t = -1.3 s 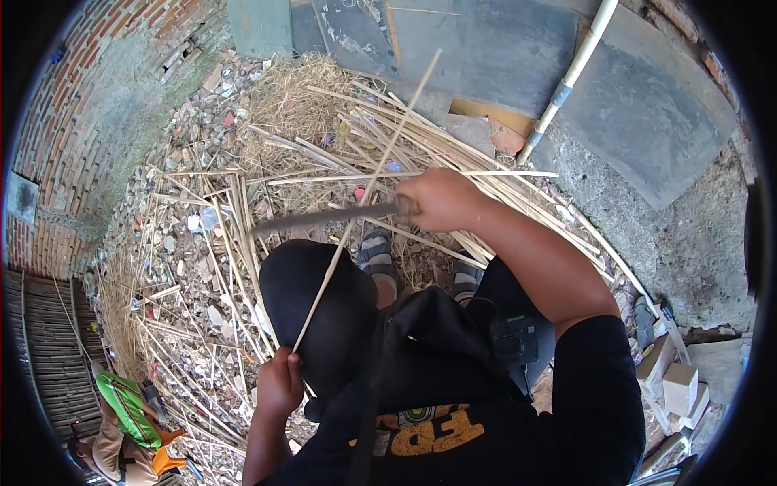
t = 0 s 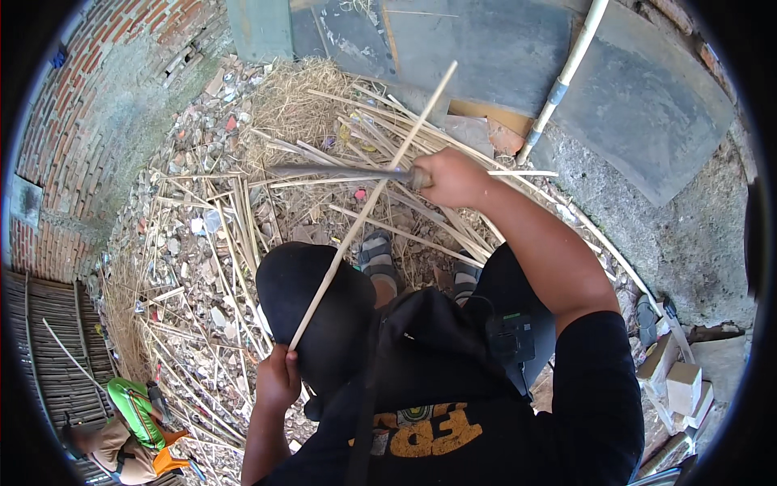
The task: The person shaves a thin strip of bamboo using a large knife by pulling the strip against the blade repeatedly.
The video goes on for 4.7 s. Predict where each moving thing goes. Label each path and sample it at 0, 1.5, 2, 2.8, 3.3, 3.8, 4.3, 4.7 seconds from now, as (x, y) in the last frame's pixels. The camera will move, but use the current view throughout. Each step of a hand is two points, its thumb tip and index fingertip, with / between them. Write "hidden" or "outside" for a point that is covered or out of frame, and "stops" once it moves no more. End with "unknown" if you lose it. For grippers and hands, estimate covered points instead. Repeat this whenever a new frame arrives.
thin bamboo strip: (373, 199) (356, 199) (374, 217) (376, 208) (370, 200) stops
large knife with wooden handle: (350, 173) (351, 180) (352, 213) (365, 165) (340, 190) (353, 180) (387, 139) (374, 150)
right hand: (423, 193)/(420, 182) (431, 194)/(421, 184) (429, 204)/(420, 196) (430, 192)/(424, 181) (421, 203)/(416, 188) (432, 189)/(426, 179) (441, 173)/(438, 161) (448, 177)/(441, 171)

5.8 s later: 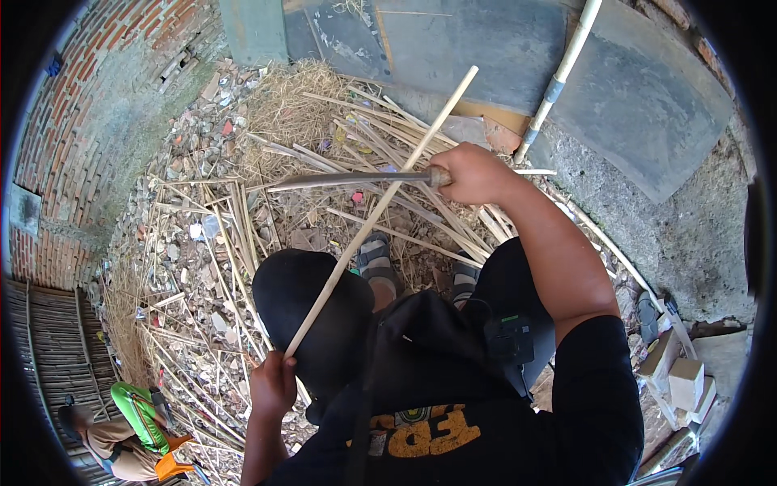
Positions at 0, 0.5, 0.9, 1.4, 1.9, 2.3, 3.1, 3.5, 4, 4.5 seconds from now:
large knife with wooden handle: (361, 177) (354, 177) (367, 160) (376, 135) (371, 161) (363, 167) (365, 155) (387, 134) (396, 136) (357, 172)
right hand: (443, 190)/(439, 177) (436, 190)/(437, 178) (433, 183)/(430, 173) (434, 173)/(431, 162) (432, 179)/(429, 166) (437, 190)/(431, 177) (437, 182)/(432, 169) (445, 171)/(440, 158) (449, 174)/(441, 158) (428, 191)/(429, 180)

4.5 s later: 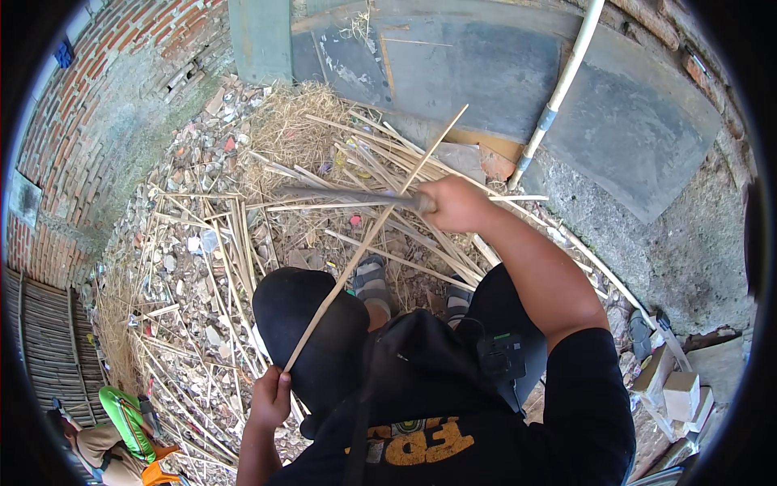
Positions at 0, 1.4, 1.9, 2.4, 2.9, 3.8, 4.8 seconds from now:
thin bamboo strip: (371, 234) (363, 224) (365, 228) (364, 233) (371, 238) (374, 253) (371, 221)
large knife with wooden handle: (358, 197) (370, 190) (354, 205) (343, 225) (352, 207) (369, 178) (371, 164)
left hand: (286, 373)/(286, 382) (283, 368)/(283, 383) (284, 369)/(283, 381) (284, 372)/(283, 383) (288, 371)/(284, 380) (285, 383)/(273, 377) (270, 384)/(265, 385)
right hand: (425, 217)/(426, 207) (428, 208)/(425, 196) (429, 225)/(424, 214) (424, 228)/(414, 214) (430, 219)/(426, 212) (432, 206)/(432, 187) (434, 201)/(432, 184)

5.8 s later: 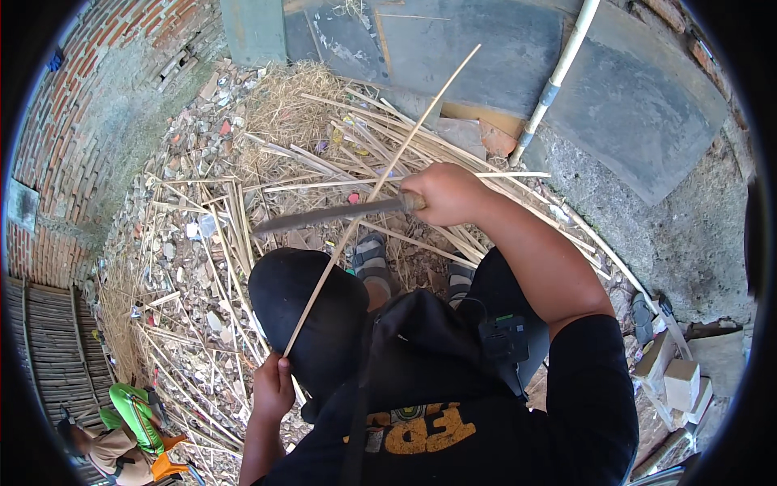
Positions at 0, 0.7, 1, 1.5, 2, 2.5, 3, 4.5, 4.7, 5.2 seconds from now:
large knife with wooden handle: (339, 213) (331, 202) (346, 179) (335, 206) (344, 198) (379, 153) (352, 173) (379, 153) (342, 206) (366, 166)
right hand: (415, 208)/(415, 194) (414, 209)/(409, 198) (423, 201)/(417, 191) (417, 212)/(410, 197) (418, 206)/(416, 196) (436, 180)/(430, 168) (424, 188)/(425, 180) (434, 177)/(436, 166) (425, 204)/(420, 193) (427, 188)/(425, 178)

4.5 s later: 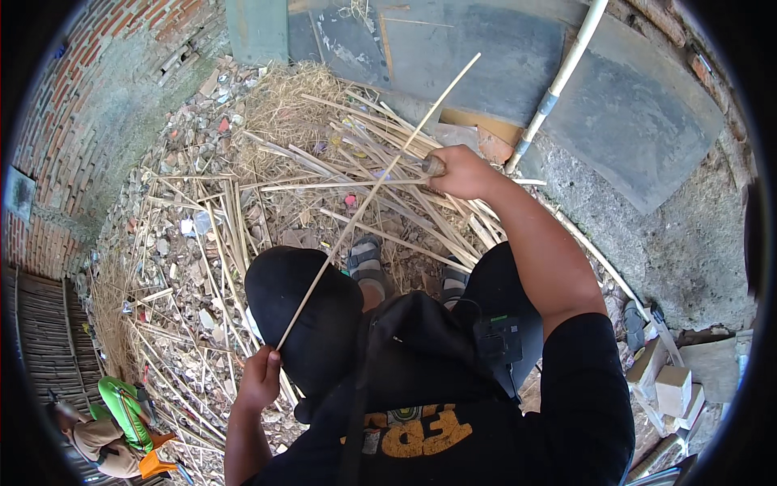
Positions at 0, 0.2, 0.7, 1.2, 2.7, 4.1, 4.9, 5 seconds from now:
thin bamboo strip: (371, 197) (372, 200) (356, 190) (356, 193) (375, 201) (363, 184) (372, 191) (360, 182)
large knife with wooden handle: (374, 158) (337, 209) (362, 170) (351, 166) (367, 168) (403, 136) (338, 231) (349, 186)
right hand: (428, 182)/(430, 172) (419, 209)/(414, 197) (421, 193)/(419, 183) (425, 193)/(423, 186) (425, 191)/(426, 182) (447, 161)/(444, 147) (422, 215)/(416, 204) (429, 198)/(428, 188)

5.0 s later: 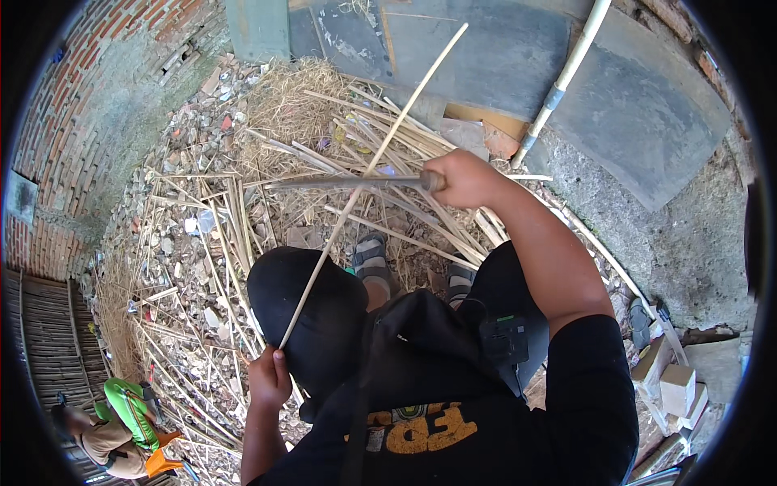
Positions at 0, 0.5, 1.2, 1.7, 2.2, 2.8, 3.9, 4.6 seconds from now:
thin bamboo strip: (365, 179) (377, 188) (358, 190) (353, 183) (359, 185) (381, 195) (363, 186) (375, 193)
large knife with wooden handle: (354, 182) (372, 152) (370, 155) (364, 166) (362, 166) (357, 174) (356, 158) (350, 173)
right hand: (436, 194)/(435, 185) (447, 177)/(448, 166) (444, 179)/(447, 168) (438, 187)/(442, 173) (436, 187)/(438, 174) (430, 197)/(430, 184) (426, 187)/(422, 178) (427, 196)/(418, 185)

